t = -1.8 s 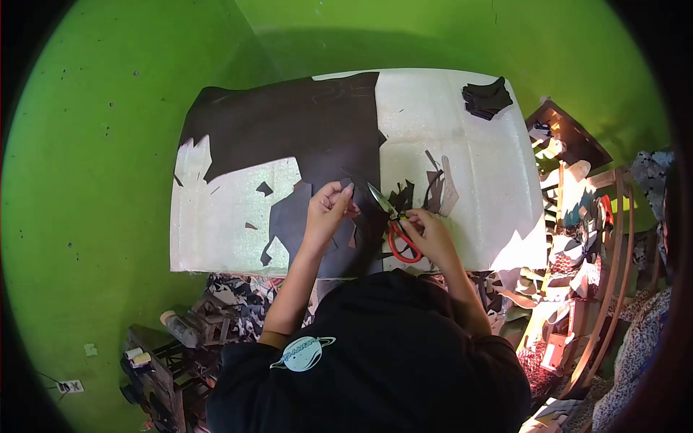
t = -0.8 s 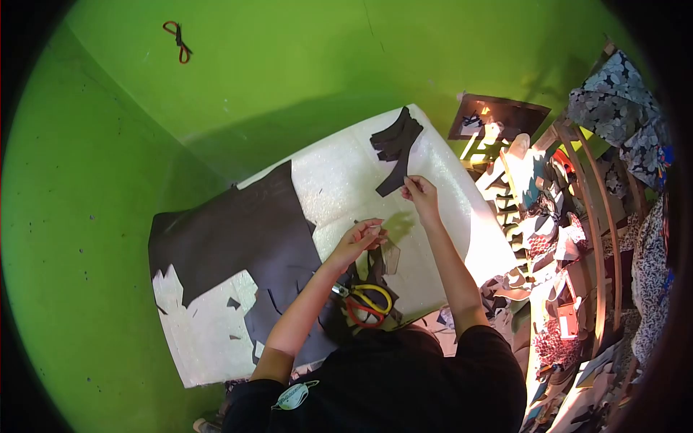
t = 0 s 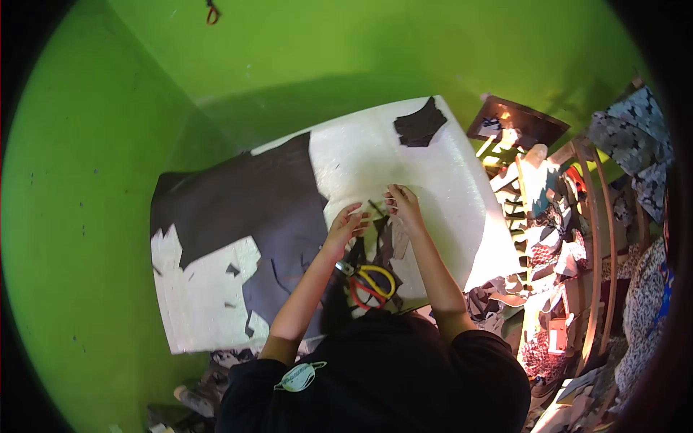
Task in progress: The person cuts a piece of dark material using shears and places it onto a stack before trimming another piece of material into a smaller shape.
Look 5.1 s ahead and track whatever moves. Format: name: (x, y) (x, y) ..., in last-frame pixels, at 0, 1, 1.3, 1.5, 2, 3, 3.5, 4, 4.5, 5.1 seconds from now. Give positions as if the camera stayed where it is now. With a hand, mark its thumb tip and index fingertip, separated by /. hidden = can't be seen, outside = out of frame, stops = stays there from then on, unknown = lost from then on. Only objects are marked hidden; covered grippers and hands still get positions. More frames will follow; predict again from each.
red and yellow handled shears: (363, 280) (363, 280) (363, 280) (363, 280) (351, 278) (358, 273) (365, 284) (351, 294) (347, 298) (344, 303)
larger dark leather piece: (273, 288) (274, 285) (277, 282) (279, 283) (294, 268) (295, 259) (277, 240) (276, 236) (295, 247) (292, 246)
left hand: (359, 213)/(360, 205) (268, 304)/(245, 306) (266, 305)/(242, 309) (269, 302)/(259, 298) (289, 293)/(284, 283) (294, 292)/(283, 276) (279, 278)/(263, 262) (274, 274)/(258, 258) (292, 283)/(277, 267) (291, 284)/(278, 268)
right hand: (391, 185)/(387, 188) (292, 291)/(292, 281) (286, 295)/(286, 276) (285, 295)/(286, 282) (357, 291)/(363, 273) (362, 284)/(371, 277) (367, 302)/(359, 293) (362, 308)/(349, 304) (350, 314)/(346, 309) (346, 316)/(354, 318)

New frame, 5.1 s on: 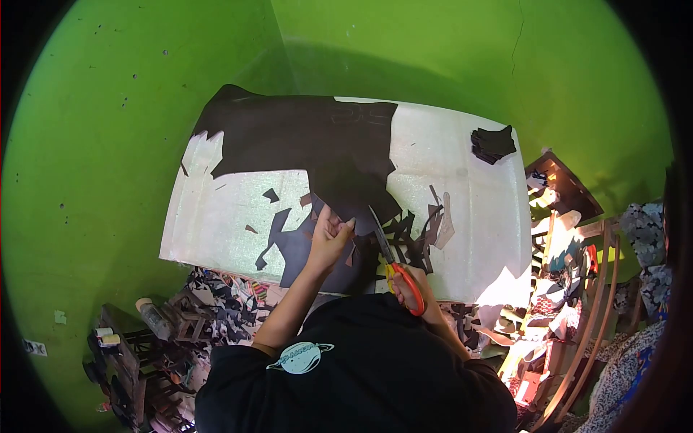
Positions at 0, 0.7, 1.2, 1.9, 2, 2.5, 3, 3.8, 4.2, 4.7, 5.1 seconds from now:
red and yellow handled shears: (392, 262) (391, 266) (391, 265) (393, 263) (394, 263) (395, 262) (394, 263) (401, 252) (403, 252) (398, 248) (397, 244)
larger dark leather piece: (351, 194) (358, 193) (361, 195) (373, 214) (377, 216) (373, 214) (377, 225) (384, 225) (383, 230) (379, 243) (376, 258)
left hand: (354, 221)/(345, 202) (351, 213)/(344, 192) (352, 217)/(345, 192) (364, 232)/(357, 201) (370, 238)/(365, 205) (369, 233)/(360, 200) (358, 214)/(352, 218) (369, 213)/(359, 224) (373, 221)/(364, 232) (369, 220)/(358, 234) (373, 228)/(368, 241)
right hand: (395, 273)/(392, 282) (390, 279)/(390, 278) (395, 280)/(391, 281) (389, 278)/(390, 279) (392, 277)/(393, 273) (397, 273)/(395, 282) (395, 276)/(390, 277) (397, 263)/(395, 264) (401, 264)/(394, 258) (400, 266)/(391, 258) (402, 261)/(392, 264)

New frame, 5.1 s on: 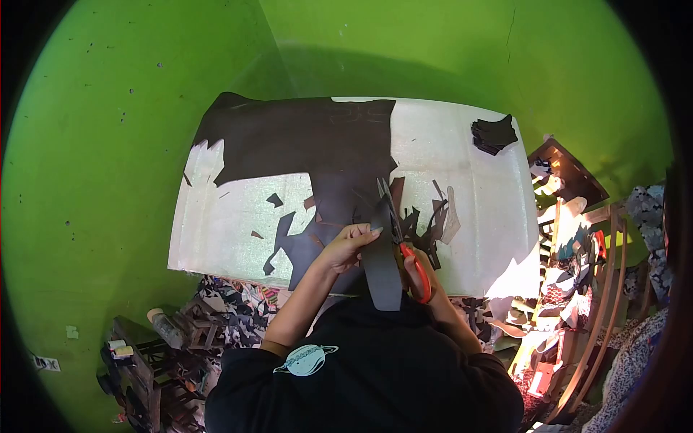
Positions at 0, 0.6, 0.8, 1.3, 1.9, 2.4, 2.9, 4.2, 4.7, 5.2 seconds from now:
red and yellow handled shears: (402, 242) (401, 242) (401, 244) (396, 249) (398, 242) (400, 234) (400, 249) (404, 260) (405, 267) (406, 270)
larger dark leather piece: (381, 258) (375, 263) (376, 263) (366, 247) (369, 257) (368, 251) (351, 226) (354, 249) (353, 252) (352, 255)
left hand: (377, 228)/(372, 240) (371, 234)/(371, 243) (374, 236)/(364, 243) (358, 217)/(348, 226) (370, 228)/(353, 234) (372, 225)/(355, 230) (350, 204)/(349, 209) (362, 222)/(359, 219) unknown
right hand: (407, 259)/(398, 262) (402, 257)/(394, 258) (405, 258)/(396, 255) (404, 262)/(389, 266) (400, 256)/(391, 256) (411, 244)/(389, 251) (410, 265)/(395, 262) (407, 281)/(399, 278) (414, 282)/(406, 290) (415, 288)/(408, 295)

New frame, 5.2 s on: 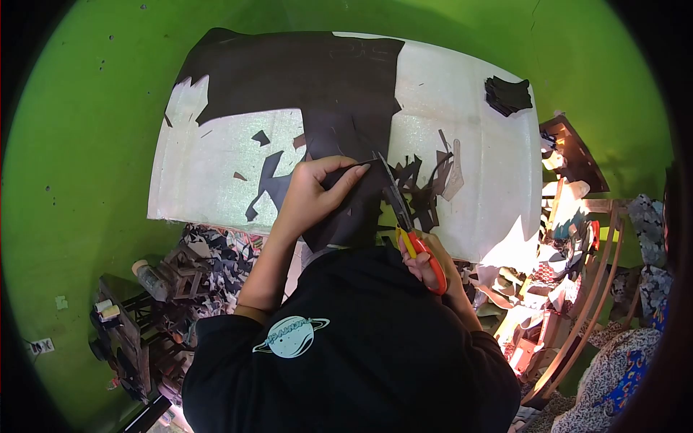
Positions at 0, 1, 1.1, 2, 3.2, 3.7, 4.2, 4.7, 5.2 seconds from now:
red and yellow handled shears: (408, 228) (408, 218) (414, 212) (428, 184) (396, 212) stops
larger dark leather piece: (348, 206) (352, 207) (351, 208) (371, 201) (335, 126) (341, 133) (340, 133) (336, 130) (343, 129)
left hand: (360, 171)/(359, 168) (367, 179)/(367, 176) (366, 180)/(365, 175) (352, 176)/(350, 183) (369, 153)/(355, 137) (376, 167)/(365, 145) (376, 169)/(366, 153) (373, 165)/(361, 163) (376, 165)/(362, 165)
right hand: (418, 251)/(407, 256) (422, 247)/(406, 252) (426, 238)/(405, 242) (405, 203)/(405, 199) (399, 234)/(387, 225) (405, 233)/(386, 225) (408, 234)/(386, 224) (401, 233)/(393, 230) (401, 232)/(392, 231)

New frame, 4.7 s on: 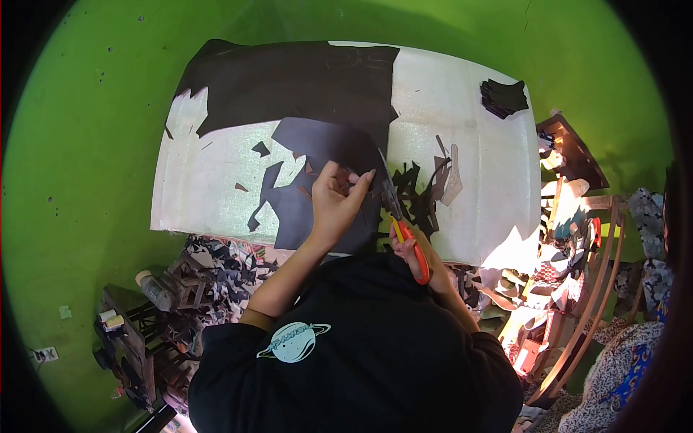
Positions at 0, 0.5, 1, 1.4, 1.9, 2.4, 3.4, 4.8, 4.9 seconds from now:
larger dark leather piece: (334, 141) (340, 139) (340, 138) (347, 141) (349, 143) (351, 141) (351, 152) (357, 154) (359, 155)
left hand: (371, 174)/(359, 172) (374, 173)/(360, 174) (369, 173)/(357, 174) (376, 178)/(363, 180) (379, 181)/(365, 184) (381, 178)/(372, 177) (375, 174)/(374, 180) (361, 177)/(363, 169) (365, 177)/(364, 172)

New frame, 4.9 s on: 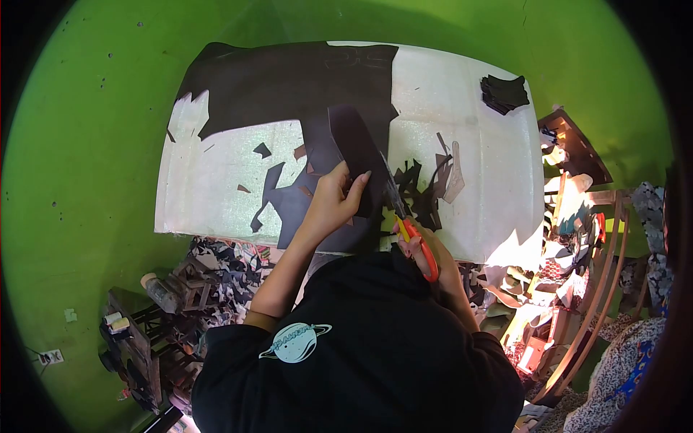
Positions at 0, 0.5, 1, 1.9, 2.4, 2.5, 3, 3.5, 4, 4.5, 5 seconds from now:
red and yellow handled shears: (404, 219) (405, 219) (404, 220) (403, 218) (408, 223) (402, 225) (369, 229) (350, 224) (347, 209) stops
larger dark leather piece: (358, 154) (361, 156) (361, 156) (364, 156) (366, 155) (365, 154) (323, 157) (306, 150) (294, 134) (290, 141) (304, 143)
left hand: (365, 176)/(363, 171) (368, 178)/(365, 175) (367, 178)/(364, 176) (371, 179)/(364, 182) (374, 178)/(371, 175) (368, 178)/(368, 172) (325, 177)/(325, 174) (311, 176)/(310, 161) (301, 160)/(281, 133) (300, 168)/(264, 133) (311, 177)/(289, 135)
right hand: (411, 239)/(397, 229) (407, 236)/(398, 231) (411, 239)/(397, 229) (417, 238)/(395, 229) (416, 244)/(399, 231) (405, 246)/(397, 232) (366, 251)/(371, 232) (354, 248)/(349, 231) (354, 237)/(350, 220) (337, 234)/(345, 224) (344, 234)/(347, 220)

